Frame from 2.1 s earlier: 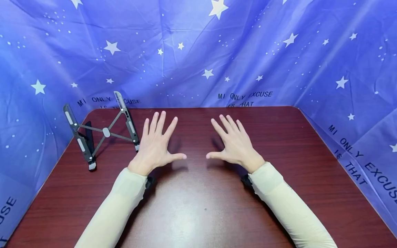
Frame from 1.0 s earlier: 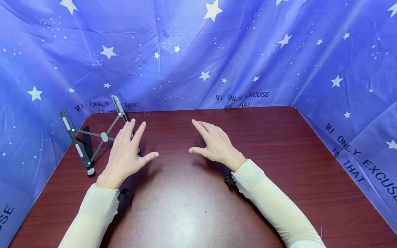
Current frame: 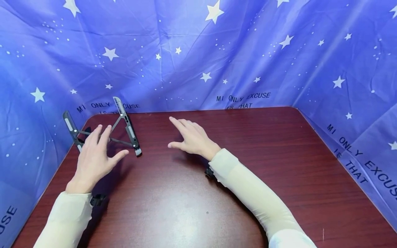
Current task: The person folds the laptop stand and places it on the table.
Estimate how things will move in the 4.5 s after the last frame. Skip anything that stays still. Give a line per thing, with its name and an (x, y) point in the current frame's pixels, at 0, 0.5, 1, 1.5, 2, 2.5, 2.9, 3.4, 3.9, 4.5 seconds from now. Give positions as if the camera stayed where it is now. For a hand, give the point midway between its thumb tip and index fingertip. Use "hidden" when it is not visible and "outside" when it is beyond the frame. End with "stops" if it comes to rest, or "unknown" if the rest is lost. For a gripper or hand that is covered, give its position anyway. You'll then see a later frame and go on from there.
black folding laptop stand: (107, 138) (107, 138) (107, 138) (107, 138) (105, 139) (106, 137) (108, 137) (117, 136) (126, 136) (140, 135)
left hand: (120, 140) (99, 139) (84, 141) (79, 146) (79, 149) (78, 148) (81, 147) (90, 145) (100, 143) (115, 140)
right hand: (171, 131) (156, 126) (146, 124) (136, 128) (130, 130) (132, 130) (133, 129) (141, 129) (150, 129) (164, 128)

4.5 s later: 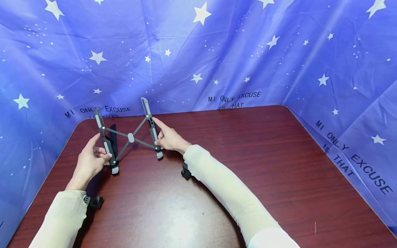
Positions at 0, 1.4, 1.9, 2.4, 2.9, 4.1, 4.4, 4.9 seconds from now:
black folding laptop stand: (131, 138) (155, 135) (162, 136) (171, 137) (177, 137) stops
left hand: (105, 145) (132, 140) (139, 139) (149, 138) (156, 138) (159, 139) stops
right hand: (155, 130) (179, 129) (186, 128) (195, 129) (201, 131) stops

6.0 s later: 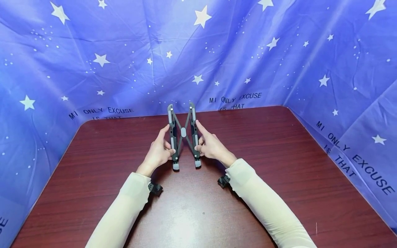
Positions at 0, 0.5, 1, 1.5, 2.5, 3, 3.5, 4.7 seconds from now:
left hand: (175, 138) (181, 138) (184, 138) (184, 137) (186, 136) (186, 146) (187, 154) (185, 155)
right hand: (198, 134) (194, 135) (193, 136) (194, 134) (197, 133) (198, 122) (195, 113) (195, 118)

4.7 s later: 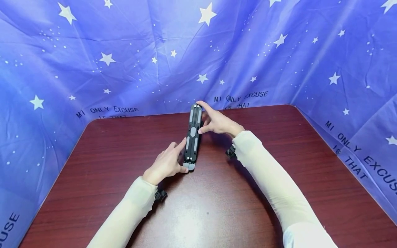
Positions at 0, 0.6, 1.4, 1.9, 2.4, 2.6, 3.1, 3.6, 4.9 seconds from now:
left hand: (190, 154) (185, 154) (185, 155) (182, 155) (181, 157) (182, 158) (178, 154) (173, 150) (172, 152)
right hand: (199, 117) (201, 118) (201, 115) (205, 119) (207, 119) (206, 117) (207, 119) (207, 123) (216, 141)

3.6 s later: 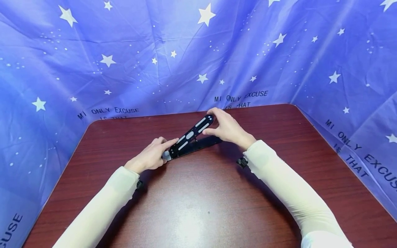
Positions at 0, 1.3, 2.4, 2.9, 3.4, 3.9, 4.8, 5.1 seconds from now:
left hand: (173, 150) (173, 152) (173, 143) (174, 147) (176, 143) (176, 141) (176, 138) (175, 138)
right hand: (208, 122) (217, 140) (220, 154) (220, 155) (220, 154) (220, 155) (216, 168) (215, 169)

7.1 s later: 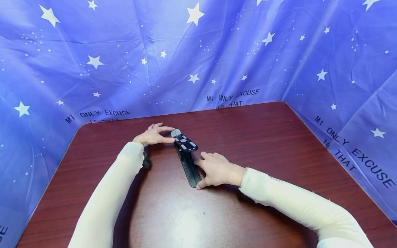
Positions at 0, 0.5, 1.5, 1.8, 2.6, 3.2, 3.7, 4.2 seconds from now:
left hand: (176, 136) (179, 135) (178, 135) (175, 135) (175, 146) (178, 152) stops
right hand: (198, 179) (197, 182) (194, 181) (192, 177) (195, 152) (193, 149) (191, 150) (190, 153)

